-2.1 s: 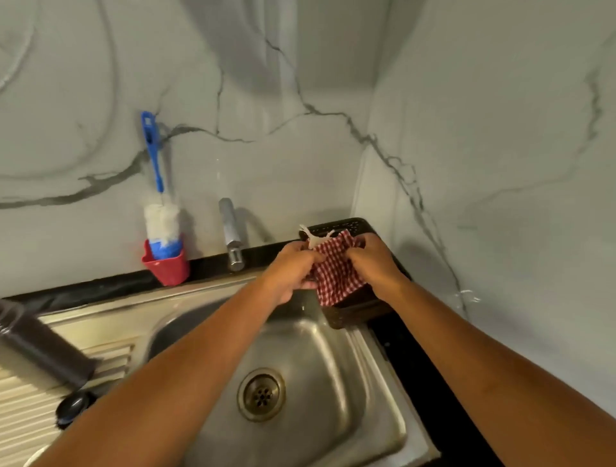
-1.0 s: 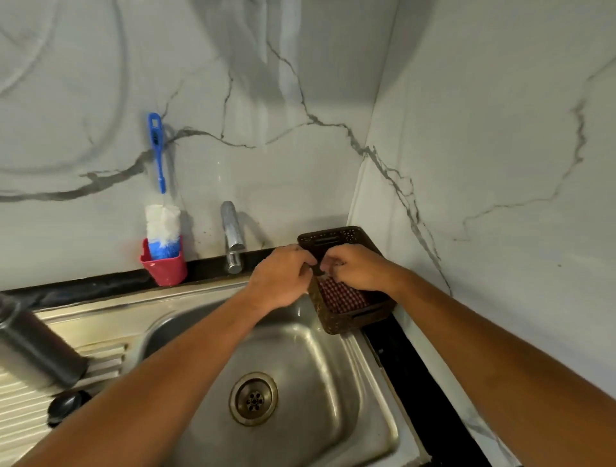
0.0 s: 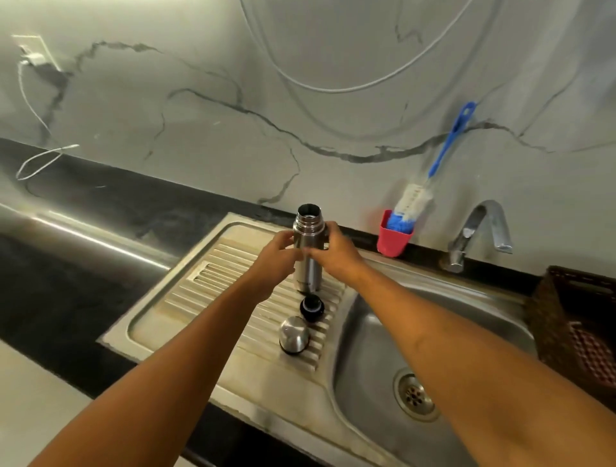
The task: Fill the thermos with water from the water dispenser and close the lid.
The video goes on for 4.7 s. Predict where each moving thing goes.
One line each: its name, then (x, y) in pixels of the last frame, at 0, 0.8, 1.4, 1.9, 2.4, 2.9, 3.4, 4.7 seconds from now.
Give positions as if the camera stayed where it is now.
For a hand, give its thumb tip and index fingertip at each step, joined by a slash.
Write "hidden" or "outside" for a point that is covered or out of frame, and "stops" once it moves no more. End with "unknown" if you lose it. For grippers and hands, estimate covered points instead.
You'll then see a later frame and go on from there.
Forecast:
steel thermos bottle: (308, 252) outside outside outside outside outside outside outside
left hand: (301, 257)/(300, 233) outside unknown
right hand: (301, 251)/(315, 227) outside unknown

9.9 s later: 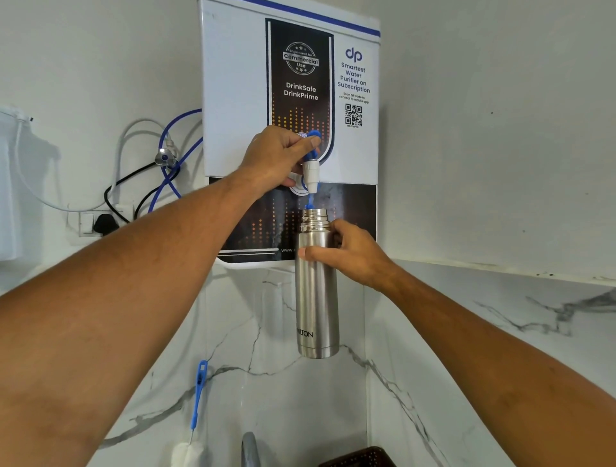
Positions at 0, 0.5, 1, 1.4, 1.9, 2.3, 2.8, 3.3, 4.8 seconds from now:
steel thermos bottle: (317, 286) (317, 285) (317, 285) (317, 285) (317, 285) (316, 284) (316, 285) (316, 286) (307, 328)
left hand: (315, 139)/(314, 153) (315, 139)/(313, 153) (316, 138)/(314, 153) (315, 139)/(314, 153) (316, 140)/(314, 154) (315, 139)/(313, 155) (314, 138)/(311, 154) (315, 138)/(312, 153) (303, 185)/(299, 160)
right hand: (303, 249)/(315, 230) (303, 249)/(315, 231) (302, 249)/(315, 231) (302, 249)/(315, 232) (303, 249)/(315, 232) (303, 249)/(315, 230) (303, 249)/(316, 231) (303, 249)/(316, 230) (294, 293)/(304, 267)

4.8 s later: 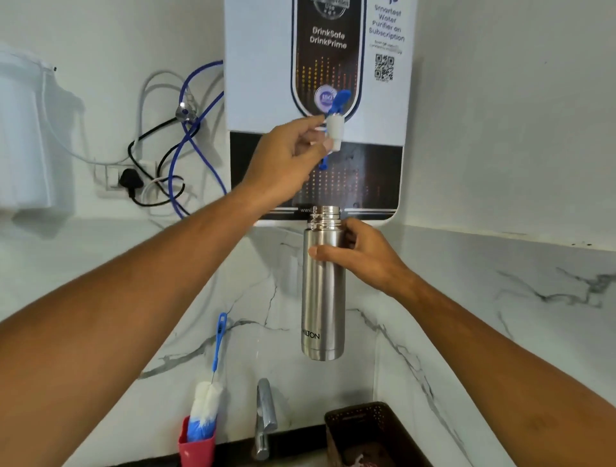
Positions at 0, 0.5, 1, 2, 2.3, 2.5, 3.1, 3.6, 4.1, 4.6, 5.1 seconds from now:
steel thermos bottle: (323, 285) (226, 436) outside outside outside outside outside outside outside outside outside
black thermos stopper: hidden hidden outside (176, 450) (205, 411) (205, 430) (209, 458) (222, 459) (222, 457) stops
left hand: (327, 139)/(323, 113) (249, 453)/(228, 394) outside outside outside outside outside outside outside outside outside
right hand: (312, 250)/(324, 227) (211, 422)/(227, 378) outside outside/(180, 431) (215, 426)/(202, 387) (219, 441)/(192, 412) outside/(225, 444) outside/(229, 450) outside/(210, 445) outside/(197, 429) (188, 461)/(205, 454)

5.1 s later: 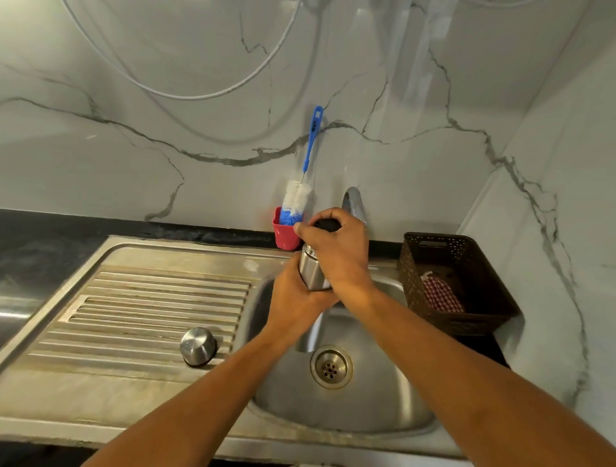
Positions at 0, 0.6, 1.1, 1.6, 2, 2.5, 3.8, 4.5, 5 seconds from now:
steel thermos bottle: (314, 294) (311, 293) (246, 261) (140, 283) (170, 291) (275, 291) (288, 299) (291, 302) (312, 303)
black thermos stopper: (326, 227) (323, 229) (252, 213) (132, 235) (166, 242) (288, 247) hidden hidden hidden
steel thermos cup lid: (197, 346) (197, 346) (193, 344) (189, 343) (213, 296) (297, 228) (301, 254) (303, 251) (312, 236)
left hand: (345, 289)/(323, 253) (335, 296)/(322, 262) (278, 261)/(250, 225) (173, 273)/(139, 254) (201, 285)/(171, 262) (306, 294)/(282, 259) (319, 301)/(297, 257) (324, 299)/(300, 256) (336, 301)/(322, 268)
right hand: (291, 226)/(307, 224) (297, 247)/(302, 227) (240, 245)/(248, 212) (197, 365)/(174, 328) (224, 307)/(216, 282) (312, 242)/(285, 206) (292, 247)/(292, 230) (305, 272)/(292, 228) (290, 245)/(286, 208)

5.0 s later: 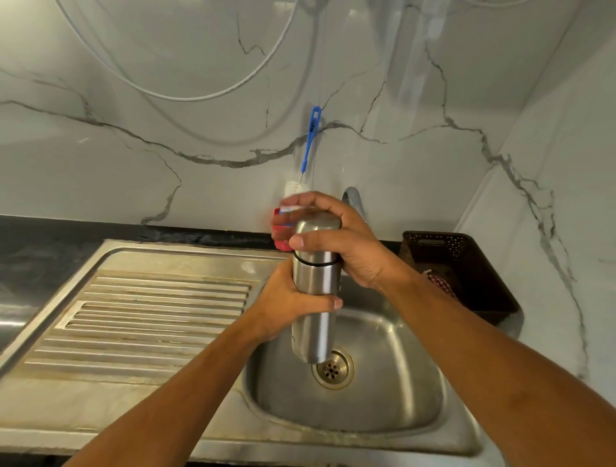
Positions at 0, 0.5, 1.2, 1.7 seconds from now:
steel thermos bottle: (315, 303) (307, 309) (185, 288) (160, 300)
steel thermos cup lid: (318, 236) (310, 246) (179, 245) (151, 261)
left hand: (339, 301)/(324, 269) (340, 300)/(316, 265) (211, 286)/(184, 254) (184, 299)/(158, 266)
right hand: (294, 245)/(288, 209) (285, 240)/(295, 228) (154, 272)/(176, 236) (123, 288)/(148, 247)

